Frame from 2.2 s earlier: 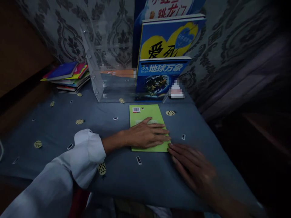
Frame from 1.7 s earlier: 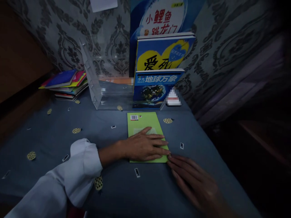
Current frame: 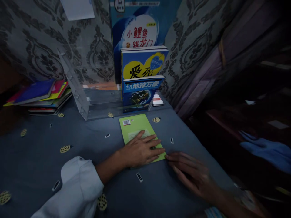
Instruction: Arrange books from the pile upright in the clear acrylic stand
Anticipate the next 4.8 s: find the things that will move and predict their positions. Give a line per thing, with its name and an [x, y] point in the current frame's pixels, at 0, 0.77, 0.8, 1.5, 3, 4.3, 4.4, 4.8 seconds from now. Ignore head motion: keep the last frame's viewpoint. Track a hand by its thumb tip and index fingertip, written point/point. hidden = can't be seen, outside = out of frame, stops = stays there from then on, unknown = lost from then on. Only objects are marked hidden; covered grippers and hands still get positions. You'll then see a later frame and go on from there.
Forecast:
left hand: [158, 156]/[163, 151] [157, 163]/[163, 159] [156, 163]/[163, 159] [150, 168]/[156, 162] [133, 163]/[133, 161] [125, 130]/[127, 124] stops
right hand: [174, 164]/[167, 164] [173, 166]/[169, 168] [173, 166]/[169, 168] [172, 165]/[169, 168] [142, 180]/[133, 168] [133, 134]/[128, 124] [135, 131]/[131, 121] [139, 126]/[135, 119]

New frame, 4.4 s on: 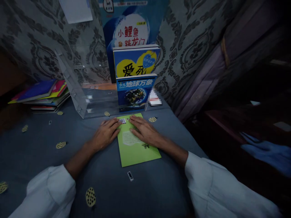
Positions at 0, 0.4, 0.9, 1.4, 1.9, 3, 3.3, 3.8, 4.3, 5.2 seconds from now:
left hand: [119, 129]/[122, 123] [119, 129]/[122, 123] [122, 129]/[125, 121] [137, 131]/[141, 122] [150, 151]/[157, 144] [151, 161]/[157, 154] [136, 153]/[143, 145] [120, 148]/[124, 135] [121, 178]/[128, 151] [110, 161]/[124, 151]
right hand: [130, 130]/[126, 120] [134, 125]/[131, 118] [139, 116]/[134, 114] [139, 115]/[133, 116] [138, 118]/[133, 117] [135, 125]/[132, 117] [135, 126]/[132, 118] [136, 142]/[131, 128] [139, 170]/[131, 146] [148, 174]/[142, 152]

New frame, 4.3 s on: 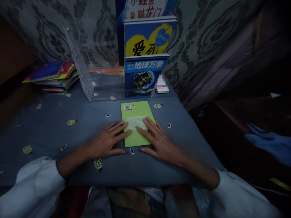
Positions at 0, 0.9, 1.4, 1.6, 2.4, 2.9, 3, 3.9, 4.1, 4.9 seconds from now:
lime green book with illustrated front cover: [138, 122] [138, 122] [138, 122] [138, 122] [154, 114] [147, 106] [150, 102] [149, 99] [149, 88] [151, 60]
left hand: [124, 152]/[133, 131] [116, 138]/[129, 130] [123, 139]/[136, 139] [128, 138]/[137, 138] [134, 108]/[135, 112] [120, 100]/[128, 106] [120, 102]/[128, 105] [128, 103]/[130, 103] [129, 90]/[129, 91] [130, 58]/[127, 67]
right hand: [141, 148]/[136, 128] [149, 152]/[145, 132] [149, 154]/[145, 134] [149, 155]/[145, 134] [158, 127]/[151, 117] [151, 107]/[153, 97] [153, 105]/[153, 98] [158, 102]/[156, 107] [159, 91]/[156, 94] [162, 63]/[160, 73]

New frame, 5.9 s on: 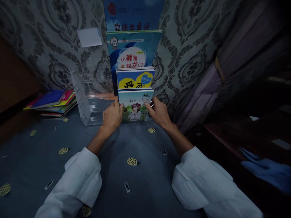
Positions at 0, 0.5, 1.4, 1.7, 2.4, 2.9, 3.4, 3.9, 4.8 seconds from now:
right hand: [145, 103]/[147, 103] [147, 104]/[145, 103] [148, 105]/[145, 104] [147, 105]/[145, 104] [146, 105]/[145, 104] [145, 105]/[145, 102] [146, 103]/[145, 102] [146, 102]/[147, 101] [115, 137]/[108, 137]

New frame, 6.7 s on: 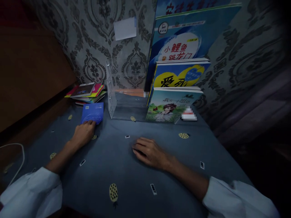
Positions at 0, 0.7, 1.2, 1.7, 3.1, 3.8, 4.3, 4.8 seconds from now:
blue book with circle design: [92, 113] [93, 121] [93, 123] [97, 139] [117, 172] [155, 161] [155, 159] [155, 159]
left hand: [93, 126]/[95, 127] [96, 113]/[96, 110] [98, 113]/[95, 110] [103, 125]/[98, 121] [113, 148]/[110, 139] [146, 135]/[141, 135] [148, 148]/[147, 139] [145, 147]/[144, 138]
right hand: [133, 150]/[133, 152] [133, 150]/[133, 152] [133, 150]/[133, 152] [134, 151]/[134, 153] [141, 162]/[135, 153] [157, 149]/[151, 143] [156, 148]/[150, 141] [146, 144]/[140, 134]

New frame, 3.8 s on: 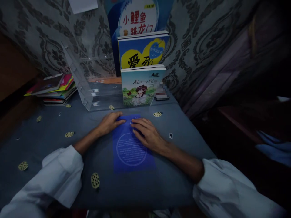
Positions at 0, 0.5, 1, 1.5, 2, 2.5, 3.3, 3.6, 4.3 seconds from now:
left hand: [125, 121]/[120, 122] [127, 132]/[127, 124] [124, 132]/[124, 124] [124, 132]/[124, 123] [123, 130]/[125, 123] [122, 131]/[125, 123] [123, 131]/[130, 123] [122, 129]/[122, 121] [134, 127]/[137, 121]
right hand: [133, 131]/[128, 127] [133, 131]/[128, 125] [125, 129]/[119, 121] [129, 128]/[128, 118] [130, 128]/[129, 119] [128, 131]/[123, 122] [135, 128]/[133, 118] [134, 128]/[133, 118] [142, 117]/[136, 112]

